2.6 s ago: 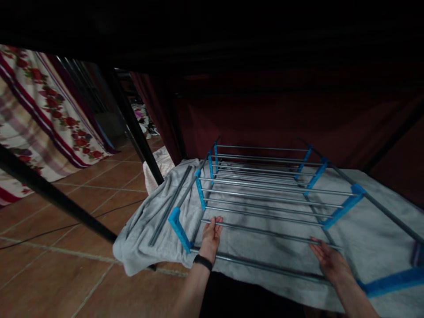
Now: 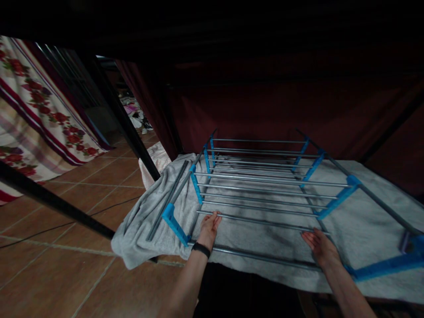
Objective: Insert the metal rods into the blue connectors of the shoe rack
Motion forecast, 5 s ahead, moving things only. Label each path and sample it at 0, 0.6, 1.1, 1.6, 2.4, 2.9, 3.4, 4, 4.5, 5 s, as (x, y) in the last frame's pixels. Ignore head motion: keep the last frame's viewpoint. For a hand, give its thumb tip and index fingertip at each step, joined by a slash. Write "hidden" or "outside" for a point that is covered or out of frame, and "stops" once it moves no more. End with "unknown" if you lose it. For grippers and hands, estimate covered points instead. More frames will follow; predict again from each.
right hand: (312, 232)/(313, 232) (310, 227)/(315, 231) (311, 225)/(317, 232) (310, 224)/(315, 231) (312, 231)/(314, 232) (313, 233)/(314, 233) stops

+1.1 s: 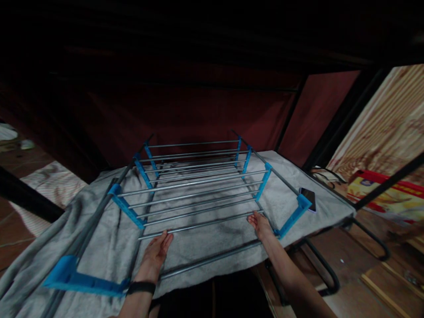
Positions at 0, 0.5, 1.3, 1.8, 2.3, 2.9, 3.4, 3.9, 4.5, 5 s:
left hand: (167, 234)/(160, 237) (169, 231)/(161, 236) (170, 233)/(161, 240) (170, 234)/(162, 240) (171, 235)/(162, 240) (169, 233)/(162, 241) (167, 233)/(163, 237) (166, 235)/(162, 238) (160, 229)/(158, 232) (151, 225)/(151, 226)
right hand: (252, 210)/(256, 214) (251, 210)/(256, 214) (254, 215)/(255, 215) (255, 216)/(256, 215) stops

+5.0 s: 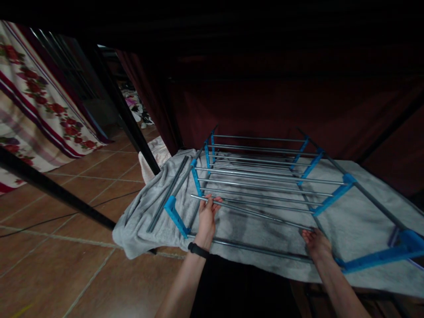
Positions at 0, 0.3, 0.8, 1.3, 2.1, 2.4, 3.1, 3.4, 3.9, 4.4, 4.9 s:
long silver metal rod: (257, 214) (257, 209) (246, 200) (219, 182) (268, 195) (249, 205) (248, 219) stops
left hand: (211, 196)/(210, 197) (217, 192)/(214, 191) (236, 193)/(228, 184) (245, 197)/(236, 183) (236, 203)/(243, 198) (228, 210)/(237, 203) (226, 219)/(234, 215) (226, 220)/(231, 219) stops

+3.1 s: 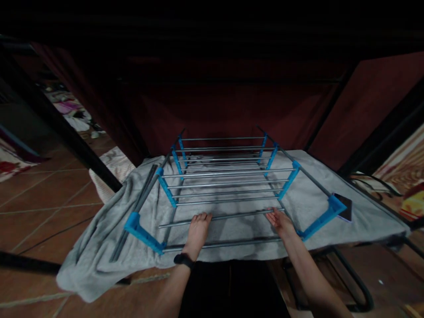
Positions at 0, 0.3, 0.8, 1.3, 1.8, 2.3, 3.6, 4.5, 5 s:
left hand: (204, 223)/(212, 217) (203, 224)/(209, 222) (206, 225)/(211, 223) (206, 224)/(210, 223) (206, 224)/(210, 222) (206, 224)/(210, 222) (179, 218)/(176, 215) unknown

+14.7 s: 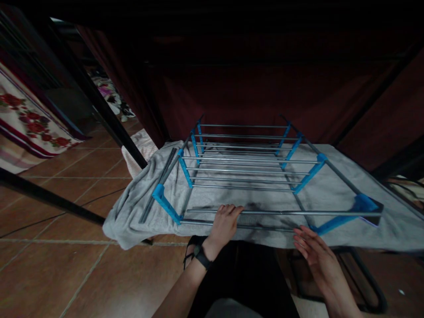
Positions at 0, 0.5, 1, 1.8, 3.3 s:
long silver metal rod: (277, 213) (258, 223) (263, 226) (262, 228) (243, 204)
left hand: (234, 217)/(244, 211) (231, 221)/(240, 215) (230, 220)/(238, 216) (229, 222)/(236, 219) (195, 205)/(194, 204)
right hand: (305, 236)/(303, 229) (307, 241)/(308, 240) (307, 245)/(308, 244) (306, 245)/(308, 244) (294, 201)/(297, 206)

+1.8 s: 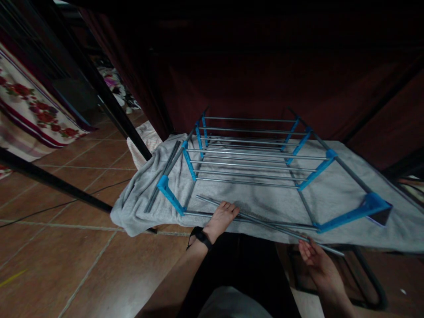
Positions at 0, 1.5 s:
long silver metal rod: (264, 222) (246, 198)
left hand: (231, 214)/(239, 212) (198, 197)/(197, 196)
right hand: (307, 241)/(309, 240) (298, 197)/(300, 202)

